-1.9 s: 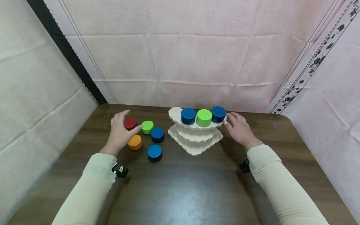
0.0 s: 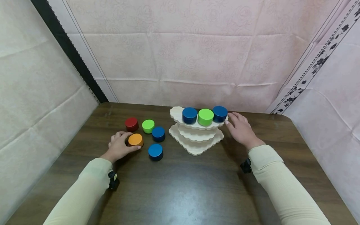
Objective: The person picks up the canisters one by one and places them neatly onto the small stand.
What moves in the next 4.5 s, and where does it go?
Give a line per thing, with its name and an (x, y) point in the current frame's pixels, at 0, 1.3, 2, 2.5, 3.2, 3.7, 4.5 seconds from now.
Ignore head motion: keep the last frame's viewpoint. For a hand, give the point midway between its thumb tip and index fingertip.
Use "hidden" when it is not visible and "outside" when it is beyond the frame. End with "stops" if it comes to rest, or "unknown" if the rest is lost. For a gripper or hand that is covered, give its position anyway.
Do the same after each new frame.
orange canister: (136, 141) (139, 127) (151, 116) (162, 110) (171, 110) (174, 109) (175, 109)
left hand: (135, 140) (139, 127) (151, 116) (162, 110) (171, 110) (174, 109) (175, 109)

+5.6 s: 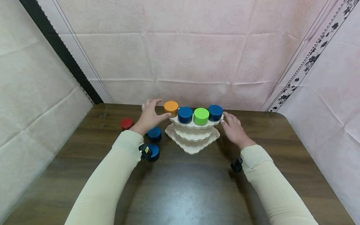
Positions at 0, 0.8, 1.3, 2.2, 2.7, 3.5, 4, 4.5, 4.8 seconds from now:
left hand: (165, 107) (145, 109) (136, 113) (122, 120) (123, 124) stops

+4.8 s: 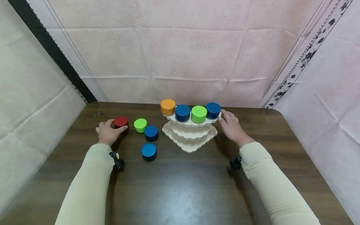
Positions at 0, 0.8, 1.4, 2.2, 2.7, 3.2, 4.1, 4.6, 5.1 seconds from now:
red canister: (121, 123) (128, 116) (139, 119) (154, 124) (162, 127) (169, 129) (176, 128) stops
left hand: (119, 123) (126, 117) (137, 119) (152, 124) (160, 127) (167, 130) (175, 128) (176, 127) (175, 125)

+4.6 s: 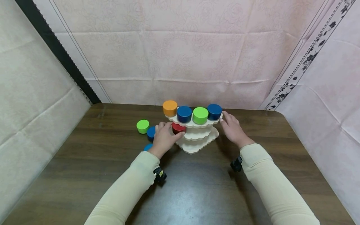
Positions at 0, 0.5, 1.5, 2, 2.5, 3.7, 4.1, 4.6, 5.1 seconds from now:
blue canister: (148, 149) (148, 149) (148, 149) (148, 149) (148, 149) (148, 149) (152, 154) (153, 154) (157, 152)
left hand: (178, 128) (177, 126) (163, 125) (155, 133) (152, 138) (150, 150) (151, 152) (151, 152) (155, 150)

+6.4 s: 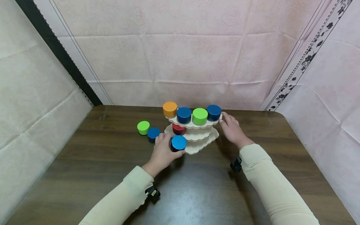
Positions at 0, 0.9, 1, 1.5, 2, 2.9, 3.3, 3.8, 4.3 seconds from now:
blue canister: (179, 144) (190, 141) (191, 140) (195, 138) (197, 137) (197, 135) (198, 133) stops
left hand: (178, 145) (189, 142) (190, 141) (194, 139) (196, 138) (196, 136) stops

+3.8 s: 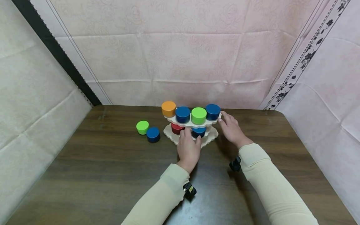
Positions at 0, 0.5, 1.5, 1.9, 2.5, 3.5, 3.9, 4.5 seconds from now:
left hand: (195, 134) (195, 134) (170, 134) (157, 131) (152, 133) stops

